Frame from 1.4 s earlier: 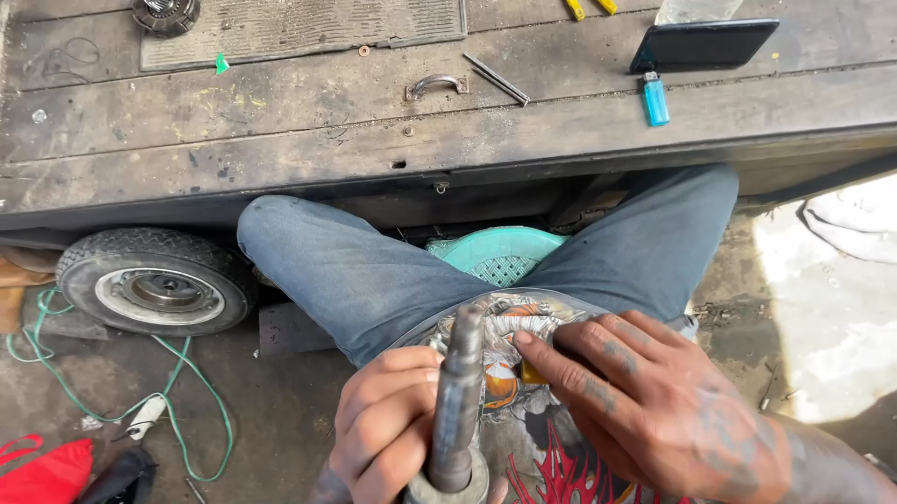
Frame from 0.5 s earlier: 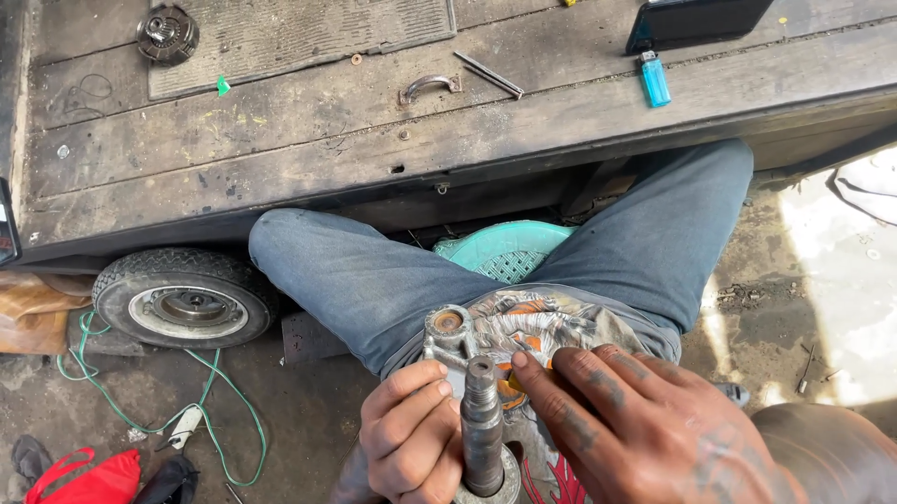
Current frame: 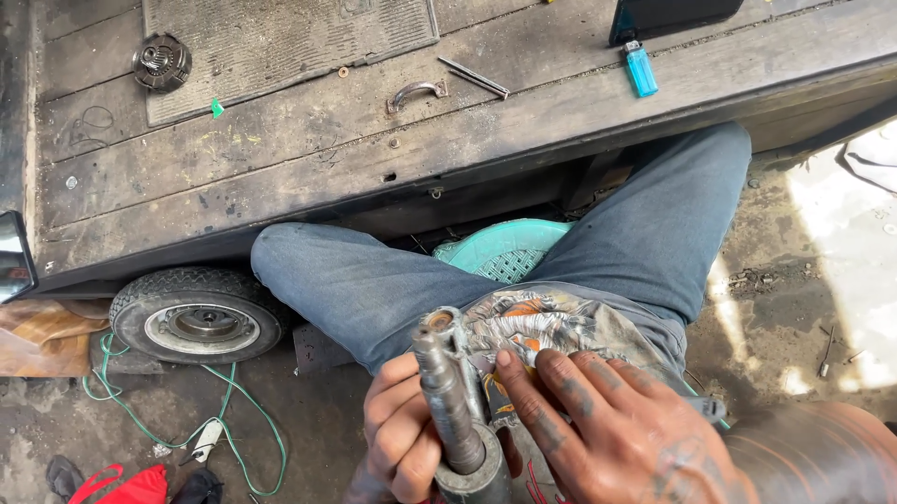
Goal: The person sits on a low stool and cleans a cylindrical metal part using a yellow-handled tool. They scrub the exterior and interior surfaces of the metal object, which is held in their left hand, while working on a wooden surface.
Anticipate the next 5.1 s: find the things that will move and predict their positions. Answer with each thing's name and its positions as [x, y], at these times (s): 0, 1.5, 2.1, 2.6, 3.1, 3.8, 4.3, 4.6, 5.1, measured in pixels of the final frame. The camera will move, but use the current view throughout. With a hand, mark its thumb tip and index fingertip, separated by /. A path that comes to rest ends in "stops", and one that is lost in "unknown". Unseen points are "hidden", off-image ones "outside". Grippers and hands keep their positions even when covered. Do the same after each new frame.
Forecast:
metal axle shaft with cast arm: [457, 427] [461, 437] [484, 434] [458, 423] [476, 427] [454, 412] [427, 252] [425, 205] [426, 182]
yellow utility knife: [535, 372] [553, 389] [547, 386] [526, 385] [548, 380] [571, 298] [560, 228] [536, 207] [464, 161]
left hand: [457, 402]/[440, 424] [435, 412]/[447, 453] [470, 412]/[472, 439] [428, 377]/[447, 430] [460, 380]/[452, 440] [511, 412]/[441, 413] [438, 229]/[422, 240] [444, 206]/[417, 200] [454, 188]/[417, 171]
right hand: [532, 428]/[504, 357] [543, 432]/[502, 379] [543, 429]/[513, 362] [515, 421]/[494, 356] [527, 425]/[512, 358] [564, 318]/[538, 275] [566, 239]/[559, 231] [540, 219]/[532, 206] [467, 172]/[451, 155]

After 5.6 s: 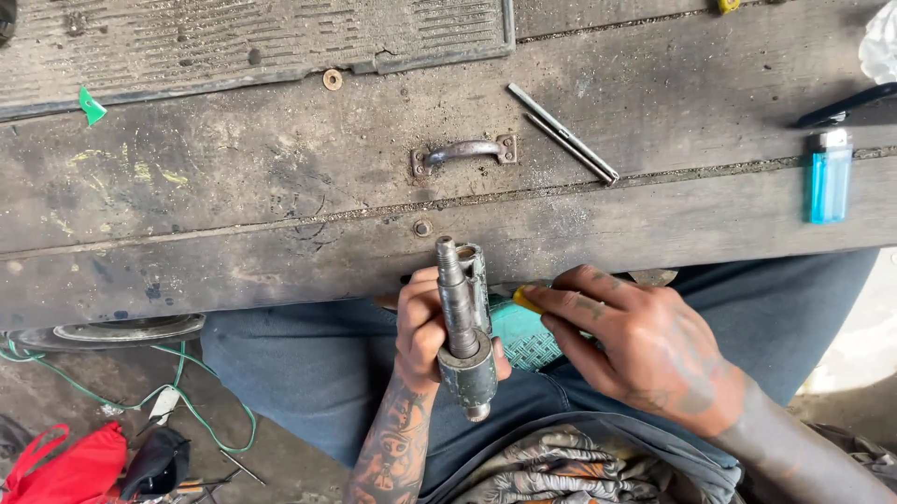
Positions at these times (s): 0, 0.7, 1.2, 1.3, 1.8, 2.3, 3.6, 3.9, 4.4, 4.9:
metal axle shaft with cast arm: [464, 336] [474, 342] [474, 338] [470, 338] [472, 340] [452, 327] [456, 282] [447, 271] [471, 255] [462, 249]
yellow utility knife: [535, 301] [533, 301] [553, 311] [550, 316] [548, 314] [533, 314] [540, 246] [527, 255] [593, 245] [597, 239]
left hand: [502, 345]/[450, 320] [506, 345]/[460, 329] [500, 338]/[461, 326] [482, 324]/[457, 324] [477, 321]/[456, 329] [477, 324]/[442, 317] [466, 309]/[446, 247] [450, 297]/[425, 242] [472, 284]/[431, 214] [466, 281]/[428, 222]
right hand: [555, 324]/[528, 292] [549, 321]/[523, 288] [536, 337]/[515, 294] [534, 343]/[512, 297] [531, 341]/[515, 297] [521, 336]/[503, 295] [537, 249]/[537, 241] [521, 258]/[526, 241] [510, 257]/[517, 243] [526, 255]/[530, 236]

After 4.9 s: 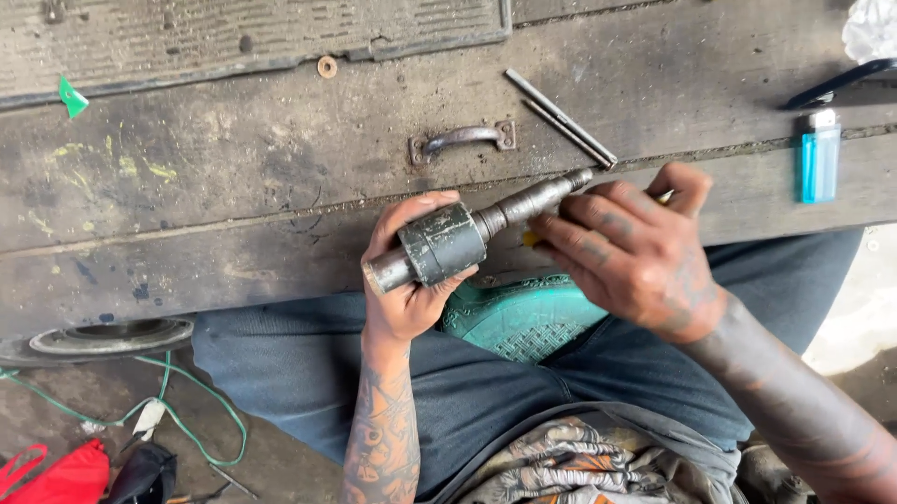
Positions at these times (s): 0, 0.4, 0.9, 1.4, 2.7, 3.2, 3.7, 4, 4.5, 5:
metal axle shaft with cast arm: [468, 232] [484, 240] [484, 238] [482, 237] [482, 316] [497, 271] [509, 280] [537, 267] [507, 266] [507, 265]
yellow utility knife: [603, 220] [596, 227] [598, 222] [592, 219] [616, 331] [618, 278] [546, 243] stops
left hand: [473, 264]/[434, 206] [486, 273]/[450, 216] [486, 273]/[450, 217] [486, 272]/[447, 216] [542, 326]/[470, 311] [507, 276]/[489, 278] [474, 299]/[496, 253] [576, 323]/[521, 217] [539, 321]/[501, 204] [539, 321]/[502, 208]
right hand: [532, 238]/[535, 219] [541, 236]/[525, 230] [531, 232]/[523, 231] [542, 240]/[523, 229] [593, 332]/[600, 299] [596, 285]/[600, 249] [529, 252]/[527, 223] [531, 243]/[526, 225] [532, 247]/[530, 235] [534, 248]/[520, 237]

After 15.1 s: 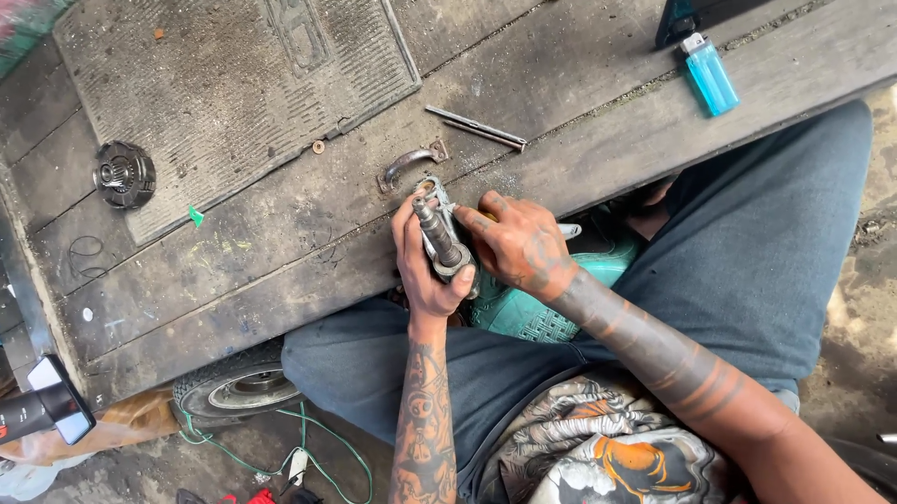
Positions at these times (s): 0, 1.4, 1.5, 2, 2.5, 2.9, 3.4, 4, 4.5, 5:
yellow utility knife: [496, 218] [490, 219] [492, 217] [496, 216] [491, 219] [488, 215] [501, 194] [494, 218] [493, 211] [500, 195]
right hand: [476, 222]/[458, 215] [472, 232]/[453, 208] [471, 228]/[453, 207] [473, 220]/[457, 213] [473, 230]/[453, 207] [472, 229]/[453, 204] [467, 188]/[449, 178] [472, 222]/[462, 214] [472, 221]/[456, 208] [474, 199]/[462, 192]

